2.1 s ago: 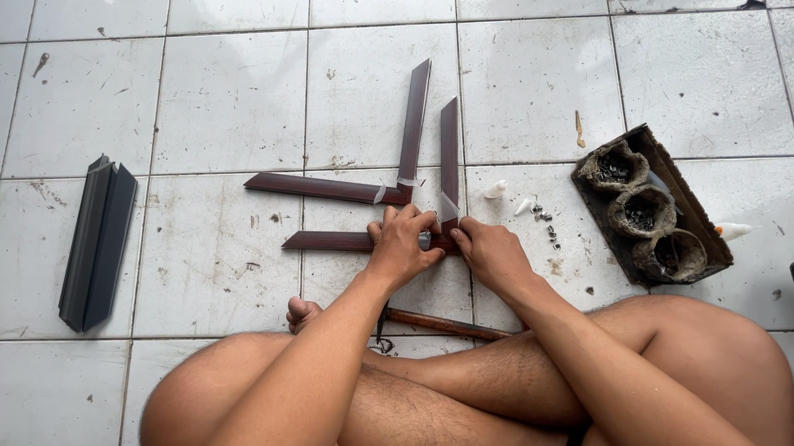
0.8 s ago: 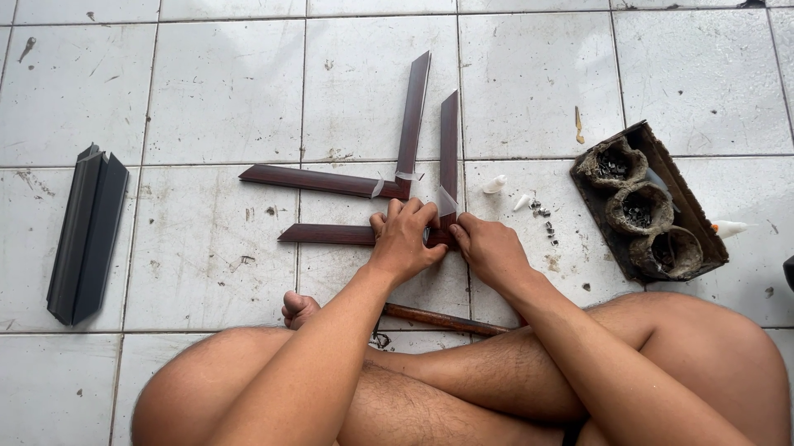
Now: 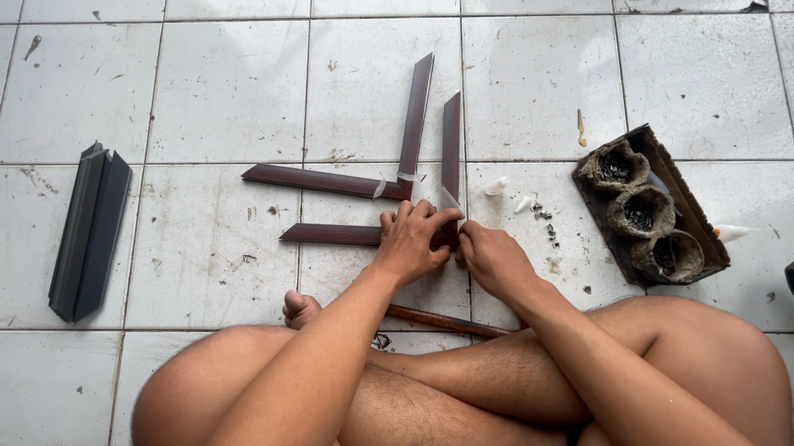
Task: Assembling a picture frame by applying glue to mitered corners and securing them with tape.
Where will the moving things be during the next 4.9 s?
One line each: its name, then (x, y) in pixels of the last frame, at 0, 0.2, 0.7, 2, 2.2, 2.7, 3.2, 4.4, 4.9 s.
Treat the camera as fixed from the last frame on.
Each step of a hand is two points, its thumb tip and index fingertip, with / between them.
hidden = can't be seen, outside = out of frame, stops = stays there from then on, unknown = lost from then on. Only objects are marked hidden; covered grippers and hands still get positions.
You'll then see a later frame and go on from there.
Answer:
small white glue bottle: (496, 187) (496, 187) (496, 187) (489, 218) (483, 253) (470, 256) (471, 255) (479, 253) (512, 197)
left hand: (442, 249)/(455, 215) (444, 247)/(457, 227) (445, 248)/(455, 233) (444, 243)/(454, 226) stops
right hand: (464, 237)/(463, 248) (474, 246)/(462, 247) (479, 249)/(469, 255) (485, 233)/(486, 220) (484, 269)/(492, 256) (469, 271)/(488, 268) (469, 273)/(488, 266) (480, 271)/(494, 265) (513, 211)/(517, 185)

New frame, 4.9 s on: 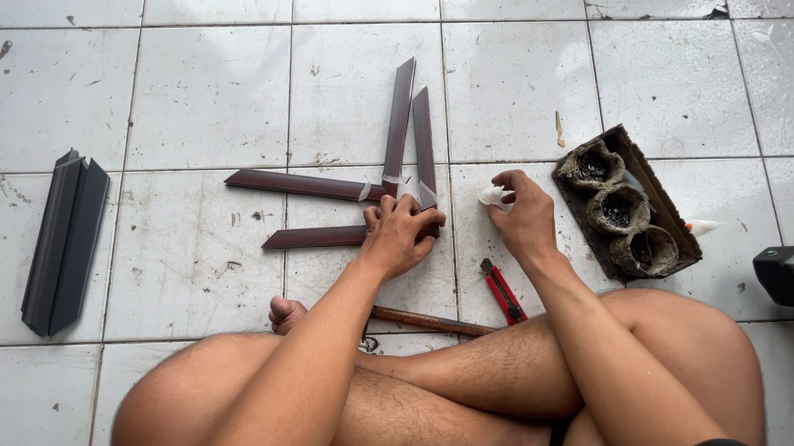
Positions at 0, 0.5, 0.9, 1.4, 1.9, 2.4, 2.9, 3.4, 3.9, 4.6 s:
brown L-shaped picture frame half: (429, 228) (431, 229) (431, 231) (435, 229) (435, 229) (435, 229) (435, 229) (435, 229) (436, 244) (449, 230)
left hand: (427, 240)/(435, 224) (433, 240)/(436, 225) (436, 239)/(438, 228) (439, 252)/(441, 249) (404, 267)/(394, 273) (450, 334)/(444, 335) (438, 328)/(434, 329) (393, 254)/(408, 222) (390, 247)/(405, 232) (400, 228)/(388, 248)
right hand: (494, 209)/(497, 184) (481, 255)/(483, 249) (477, 265)/(480, 263) (477, 261)/(482, 259) (471, 237)/(475, 261) (456, 225)/(465, 249) (451, 221)/(462, 247) (460, 228)/(459, 236) (461, 221)/(453, 221) (450, 202)/(440, 209)

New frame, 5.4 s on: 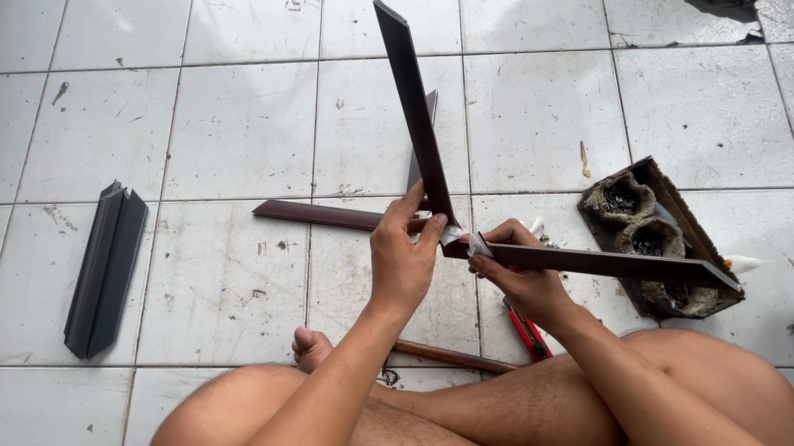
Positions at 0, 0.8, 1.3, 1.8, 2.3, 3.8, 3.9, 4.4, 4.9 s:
small white glue bottle: (509, 227) (509, 227) (509, 227) (507, 214) (494, 255) (490, 249) (490, 249) (504, 233) (502, 231)
left hand: (439, 214)/(424, 177) (452, 249)/(466, 190) (432, 238)/(458, 230) (442, 247)/(459, 228) (441, 244)/(463, 227) (433, 242)/(471, 224) (434, 241)/(470, 224) (437, 244)/(462, 221) (446, 244)/(464, 219)
right hand: (468, 260)/(477, 245) (457, 258)/(462, 218) (538, 227)/(530, 201) (497, 219)/(494, 211) (486, 271)/(480, 263) (480, 266)/(482, 265) (480, 266)/(481, 265) (498, 239)/(493, 236) (499, 242)/(495, 225)

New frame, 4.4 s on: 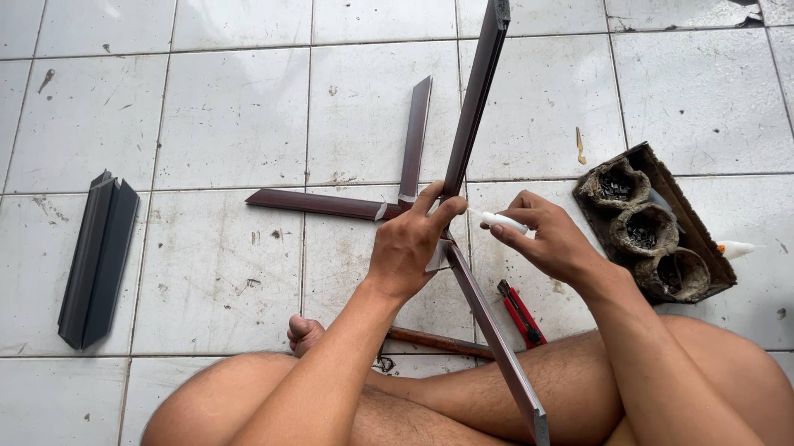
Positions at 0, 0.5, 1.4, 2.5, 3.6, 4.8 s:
brown L-shaped picture frame half: (447, 244) (449, 240) (472, 235) (463, 243) (448, 229) (449, 233)
small white glue bottle: (501, 222) (500, 220) hidden hidden (497, 218) (490, 234)
left hand: (434, 234)/(458, 210) (443, 233)/(461, 207) (429, 169)/(399, 164) (434, 164)/(433, 185) (403, 188)/(402, 180) (410, 186)/(410, 183)
right hand: (495, 228)/(491, 225) (497, 231)/(493, 214) (549, 188)/(514, 192) (543, 202)/(507, 204) (509, 229)/(508, 183) (483, 253)/(481, 242)

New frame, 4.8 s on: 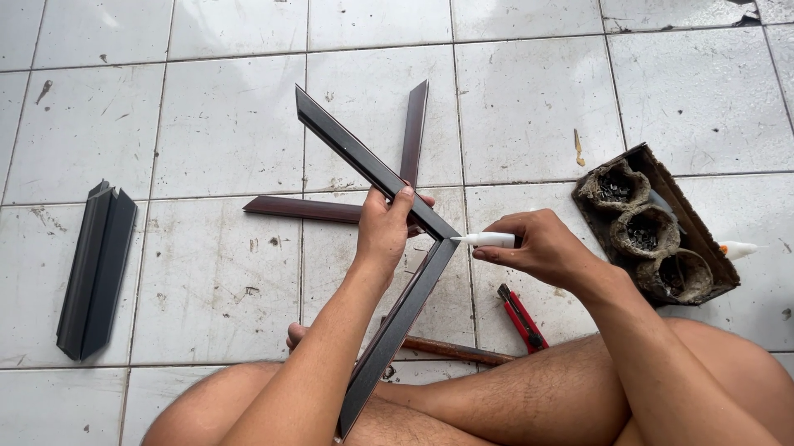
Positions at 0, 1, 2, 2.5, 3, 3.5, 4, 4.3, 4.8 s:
brown L-shaped picture frame half: (448, 239) (447, 236) (460, 230) (450, 231) (443, 247) (463, 264) (473, 261) stops
small white glue bottle: (489, 239) (510, 217) (504, 219) (501, 220) (501, 220) hidden hidden hidden hidden
left hand: (409, 192)/(408, 189) (405, 191)/(405, 187) (409, 180)/(410, 178) (401, 181)/(403, 181) (412, 199)/(405, 203) (434, 182)/(423, 210) (428, 180)/(419, 200) stops
right hand: (482, 258)/(480, 247) (498, 223)/(497, 218) (467, 210)/(486, 195) (442, 284)/(448, 241) (404, 351)/(388, 290) (591, 175)/(527, 171) (576, 161)/(513, 162) (567, 157)/(508, 160) (565, 157)/(506, 159)

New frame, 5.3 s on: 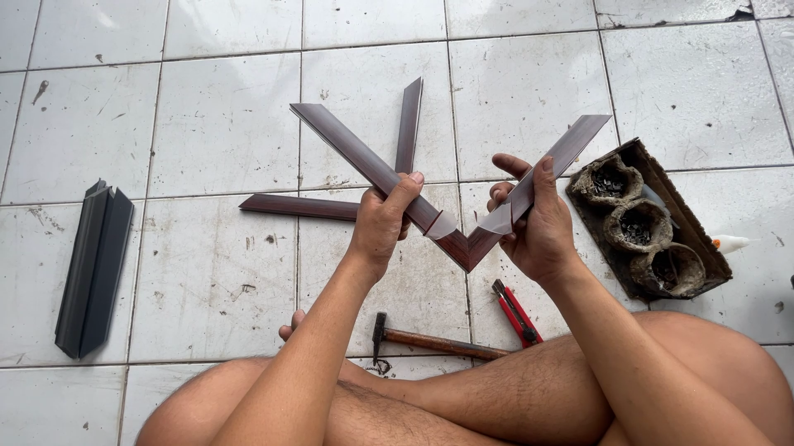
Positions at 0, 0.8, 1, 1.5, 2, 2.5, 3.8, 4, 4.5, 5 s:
brown L-shaped picture frame half: (468, 256) (469, 259) (469, 258) (479, 212) (491, 214) (480, 229) (443, 136) (447, 110) stops
brown L-shaped picture frame half: (356, 212) (356, 212) (356, 212) (356, 212) (356, 212) (340, 283) (266, 221) (270, 220) (275, 233) (293, 231)
left hand: (421, 177)/(412, 200) (423, 181)/(413, 204) (422, 182)/(412, 204) (404, 158)/(405, 191) (349, 154)/(368, 162) (384, 245)/(384, 220) (418, 183)/(418, 186) (375, 240)/(393, 220) (386, 257)/(402, 241) (431, 254)/(431, 233)
right hand: (558, 154)/(501, 157) (553, 157)/(501, 159) (552, 157)/(501, 160) (533, 170)/(474, 170) (526, 177)/(493, 175) (509, 188)/(476, 189) (438, 236)/(423, 251) (443, 235)/(438, 239) (443, 240)/(447, 260) (453, 219)/(434, 221)

